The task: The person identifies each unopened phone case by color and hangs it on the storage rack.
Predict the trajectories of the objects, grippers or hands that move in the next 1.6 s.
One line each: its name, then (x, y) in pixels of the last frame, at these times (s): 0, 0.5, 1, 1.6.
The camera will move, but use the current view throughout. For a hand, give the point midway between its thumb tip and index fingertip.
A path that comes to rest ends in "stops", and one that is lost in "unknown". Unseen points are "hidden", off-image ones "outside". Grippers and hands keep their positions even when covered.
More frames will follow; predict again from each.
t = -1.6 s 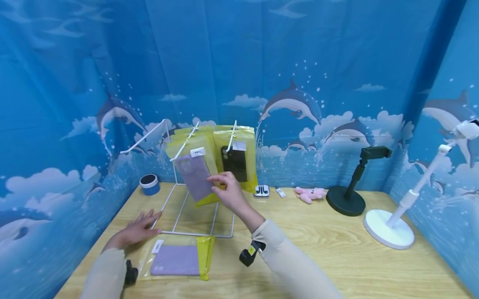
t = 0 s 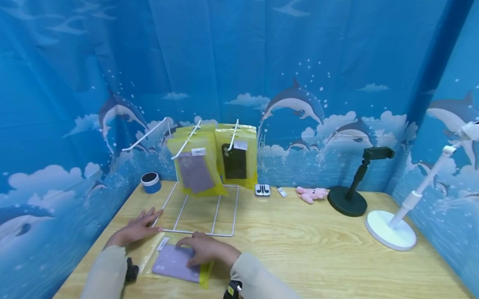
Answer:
purple phone case in yellow packaging: (177, 261) (189, 274) (180, 222) (184, 202)
right hand: (181, 258) (198, 272) (194, 228) (194, 205)

